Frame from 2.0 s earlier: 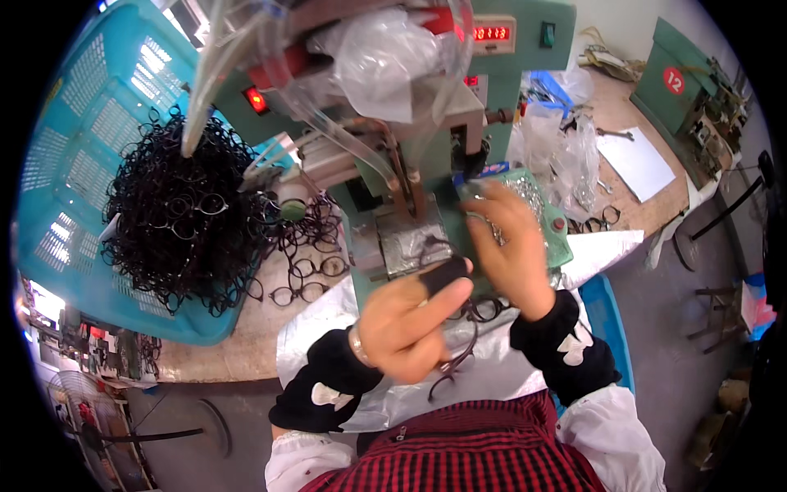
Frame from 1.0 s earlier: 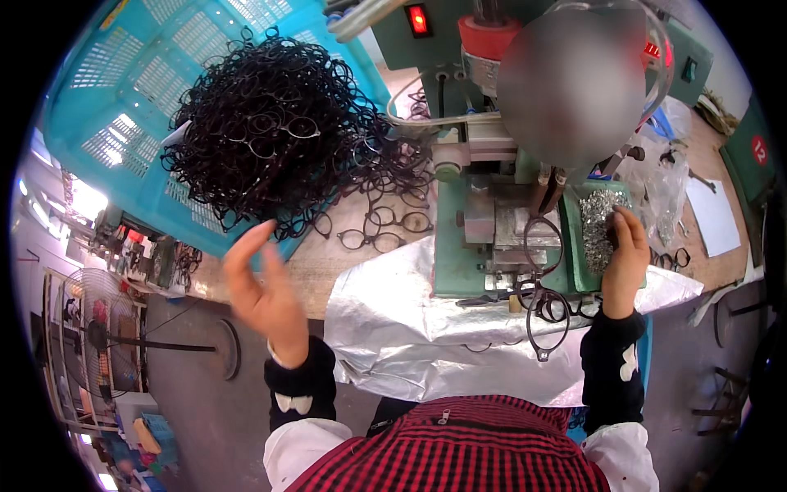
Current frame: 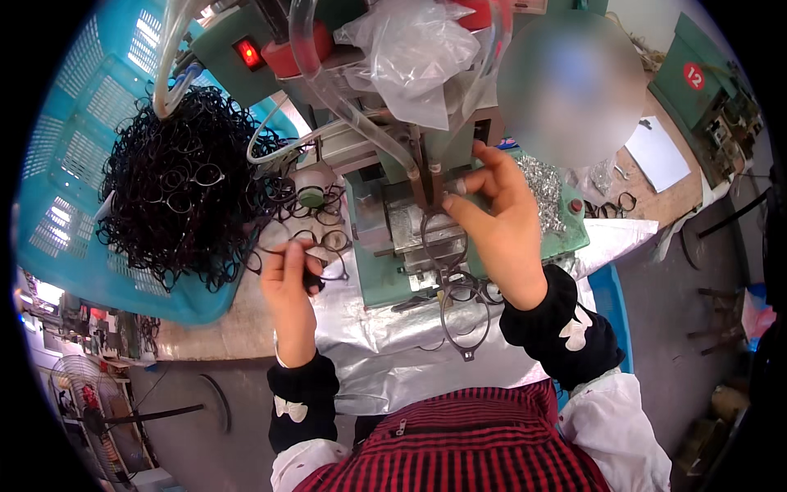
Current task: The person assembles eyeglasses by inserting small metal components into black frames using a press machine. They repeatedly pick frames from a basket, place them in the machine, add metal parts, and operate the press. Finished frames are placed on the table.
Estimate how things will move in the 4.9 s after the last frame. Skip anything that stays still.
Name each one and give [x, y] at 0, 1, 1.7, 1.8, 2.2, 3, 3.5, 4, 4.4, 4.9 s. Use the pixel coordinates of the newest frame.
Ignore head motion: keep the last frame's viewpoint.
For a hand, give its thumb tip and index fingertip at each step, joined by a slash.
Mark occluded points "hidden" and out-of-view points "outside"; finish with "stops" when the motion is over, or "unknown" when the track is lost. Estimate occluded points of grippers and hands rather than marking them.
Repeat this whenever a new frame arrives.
dark eyeglass frame: [301, 256] [454, 280] [459, 280] [459, 280] [459, 280] [459, 280] hidden hidden hidden hidden
dark eyeglass frame: [292, 271] [292, 271] [296, 269] [292, 268] [297, 266] [444, 333] [455, 280] stops
dark eyeglass frame: [321, 240] [321, 240] [321, 240] [321, 240] [321, 240] [321, 240] [321, 240] [321, 240] [314, 246] [303, 262]
small metal hinge: hidden hidden [522, 180] [538, 194] [487, 194] hidden hidden hidden hidden hidden
small metal hinge: hidden hidden hidden hidden hidden hidden hidden hidden [560, 198] [447, 192]
left hand: [297, 239]/[309, 241] [445, 246]/[478, 270] [279, 270]/[281, 262] [276, 269]/[275, 264] [319, 265]/[302, 236] [428, 283]/[458, 302] [451, 264]/[466, 286] [284, 260]/[283, 249] [330, 250]/[328, 238] [310, 260]/[305, 252]
right hand: [450, 205]/[467, 153] [506, 208]/[507, 195] [530, 187]/[528, 178] [546, 199]/[546, 192] [498, 206]/[498, 193] [464, 222]/[456, 175] [506, 175]/[507, 168] [546, 207]/[547, 198] [564, 204]/[562, 192] [451, 200]/[459, 168]

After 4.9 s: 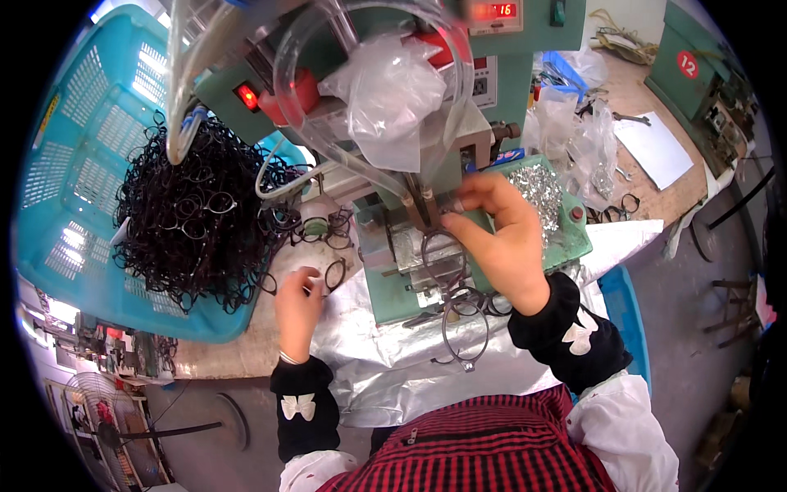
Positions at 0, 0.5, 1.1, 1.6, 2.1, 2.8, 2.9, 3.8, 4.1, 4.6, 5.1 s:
dark eyeglass frame: [316, 280] [304, 273] [424, 276] [454, 287] [450, 298] [450, 298] [450, 298] hidden hidden hidden hidden
dark eyeglass frame: hidden hidden hidden hidden hidden [314, 236] [305, 234] [453, 292] stops
tangled bunch of eyeglass frames: [314, 226] [314, 226] [314, 226] [314, 226] [315, 167] [307, 217] [287, 239] [299, 256] stops
small metal hinge: [445, 210] [430, 223] hidden hidden hidden hidden hidden hidden hidden hidden hidden
small metal hinge: hidden hidden hidden hidden hidden [514, 230] [465, 206] hidden hidden hidden hidden
left hand: [323, 278]/[318, 270] [294, 261]/[290, 260] [412, 315]/[414, 314] [460, 313]/[455, 306] [336, 179]/[333, 165] [310, 249]/[317, 234] [302, 252]/[302, 240] [450, 306]/[457, 305] [452, 301]/[463, 299] [257, 326]/[249, 318] [316, 225]/[315, 219]
right hand: [450, 217]/[455, 187] [433, 244]/[443, 174] [518, 217]/[516, 196] [528, 213]/[526, 204] [554, 195]/[551, 188] [524, 241]/[520, 228] [470, 218]/[469, 185] [535, 214]/[535, 199] [505, 190]/[509, 183] [566, 202]/[561, 193] [548, 217]/[548, 208]

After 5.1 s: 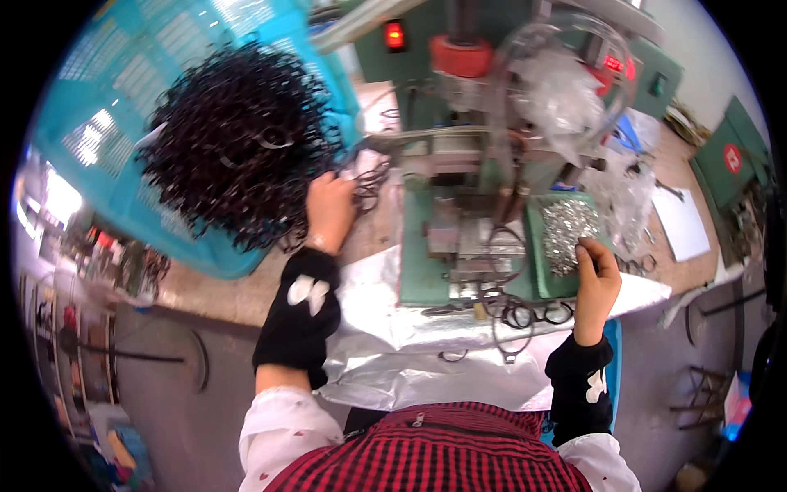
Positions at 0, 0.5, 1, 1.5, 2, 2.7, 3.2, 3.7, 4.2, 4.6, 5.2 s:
dark eyeglass frame: [349, 180] [309, 184] [432, 254] [501, 281] [506, 281] [498, 296] [498, 296] [498, 296] hidden hidden hidden
dark eyeglass frame: hidden hidden hidden [450, 252] [495, 358] [494, 354] [357, 347] [417, 377] [506, 293] [504, 291] [497, 293]
small metal hinge: [578, 242] [511, 216] hidden hidden hidden hidden hidden hidden hidden hidden hidden
small metal hinge: hidden hidden hidden hidden hidden [560, 216] [551, 247] [509, 214] hidden hidden hidden
left hand: [356, 193]/[356, 187] [320, 187]/[309, 177] [431, 301]/[429, 301] [495, 300]/[495, 308] [492, 286]/[497, 288] [492, 359]/[497, 349] [376, 387]/[387, 347] [426, 387]/[452, 391] [505, 267]/[533, 301] [497, 269]/[524, 300] [500, 321]/[492, 306]
right hand: [580, 250]/[582, 243] [512, 224]/[527, 191] [519, 250]/[524, 208] [564, 245]/[568, 239] [558, 236]/[560, 231] [574, 222]/[574, 212] [558, 258]/[559, 246] [509, 224]/[526, 195] [554, 218]/[562, 192] [578, 229]/[583, 218] [568, 222]/[570, 217]

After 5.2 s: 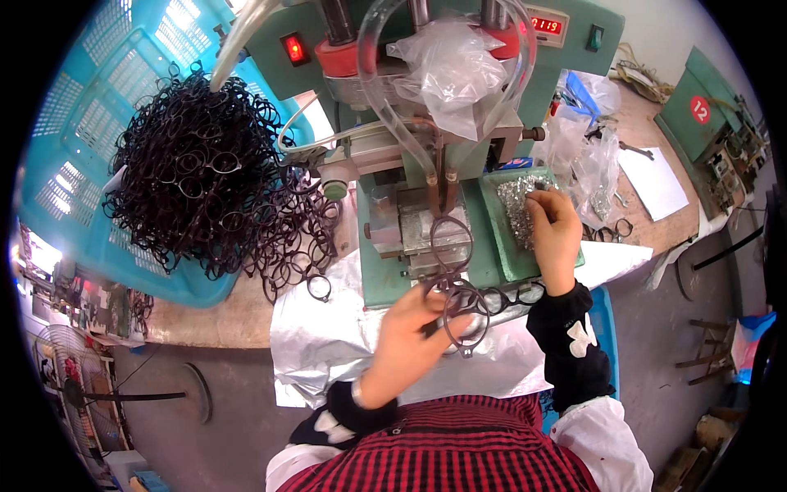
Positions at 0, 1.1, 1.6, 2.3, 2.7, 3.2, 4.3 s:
dark eyeglass frame: [450, 307] [248, 237] [469, 293] [457, 283] [457, 283] [457, 283] hidden
dark eyeglass frame: hidden hidden hidden hidden [297, 260] [301, 251] [452, 268]
small metal hinge: [529, 198] [452, 201] hidden hidden hidden hidden hidden
small metal hinge: hidden hidden hidden [547, 218] [516, 211] [494, 220] hidden
left hand: [468, 310]/[458, 296] [268, 245]/[309, 219] [463, 259]/[499, 286] [353, 316]/[353, 306] [299, 277]/[302, 271] [265, 248]/[273, 247] [447, 303]/[447, 306]
right hand: [533, 201]/[535, 195] [450, 210]/[465, 170] [534, 225]/[540, 218] [552, 225]/[551, 215] [522, 221]/[522, 209] [506, 233]/[502, 220] [532, 224]/[536, 218]

